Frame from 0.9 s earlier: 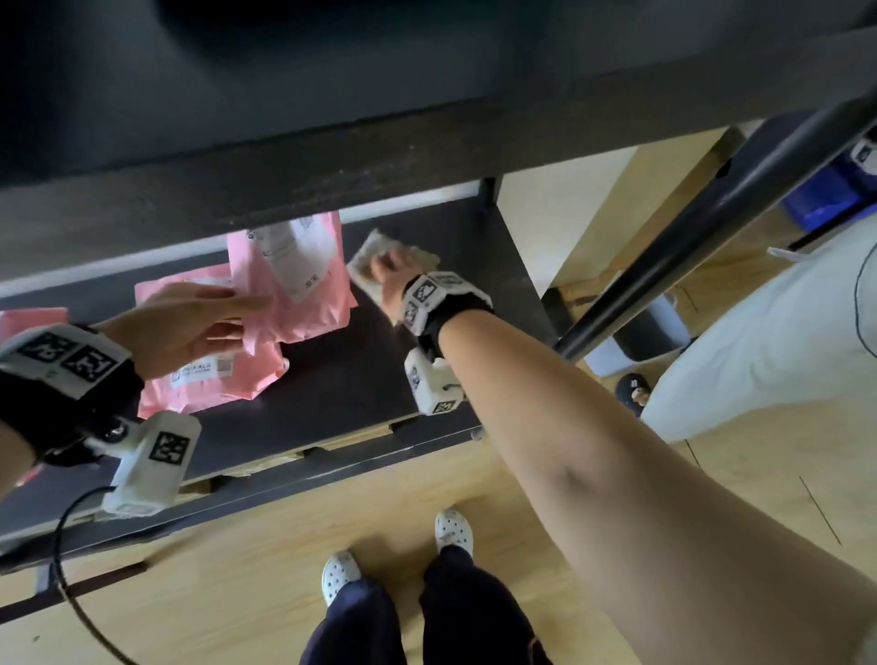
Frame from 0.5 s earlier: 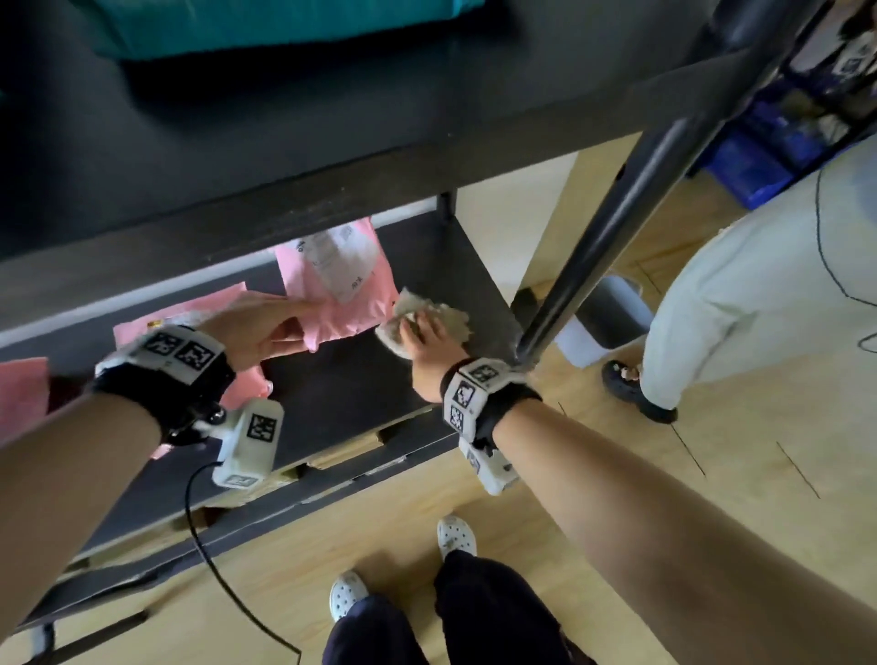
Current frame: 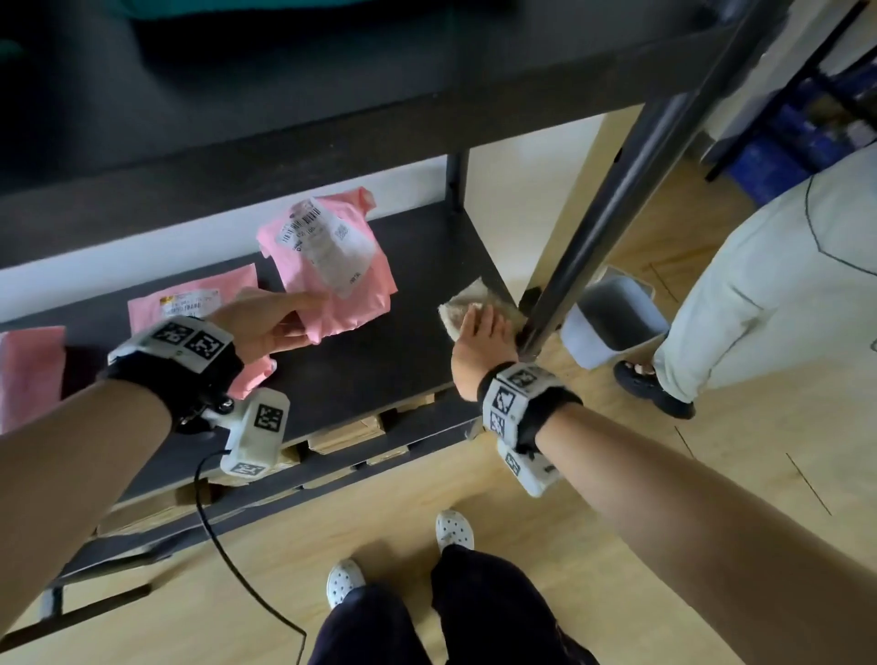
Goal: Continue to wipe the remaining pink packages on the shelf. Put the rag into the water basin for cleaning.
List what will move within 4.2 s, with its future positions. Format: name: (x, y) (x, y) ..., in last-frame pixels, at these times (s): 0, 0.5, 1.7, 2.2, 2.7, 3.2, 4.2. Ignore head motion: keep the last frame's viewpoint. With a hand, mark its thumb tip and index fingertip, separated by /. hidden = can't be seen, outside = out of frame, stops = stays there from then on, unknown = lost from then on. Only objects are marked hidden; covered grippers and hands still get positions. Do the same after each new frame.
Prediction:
grey-beige rag: (476, 307) (487, 302) (466, 240) (308, 294) outside outside outside
pink package with white label: (329, 265) (351, 268) (403, 311) (396, 321) (396, 321) hidden hidden
left hand: (329, 300)/(328, 305) (352, 305)/(343, 307) (403, 357)/(381, 342) (291, 440)/(270, 409) outside outside outside
right hand: (465, 349)/(477, 302) (484, 339)/(495, 296) (484, 276)/(487, 246) (347, 320)/(327, 262) outside outside outside

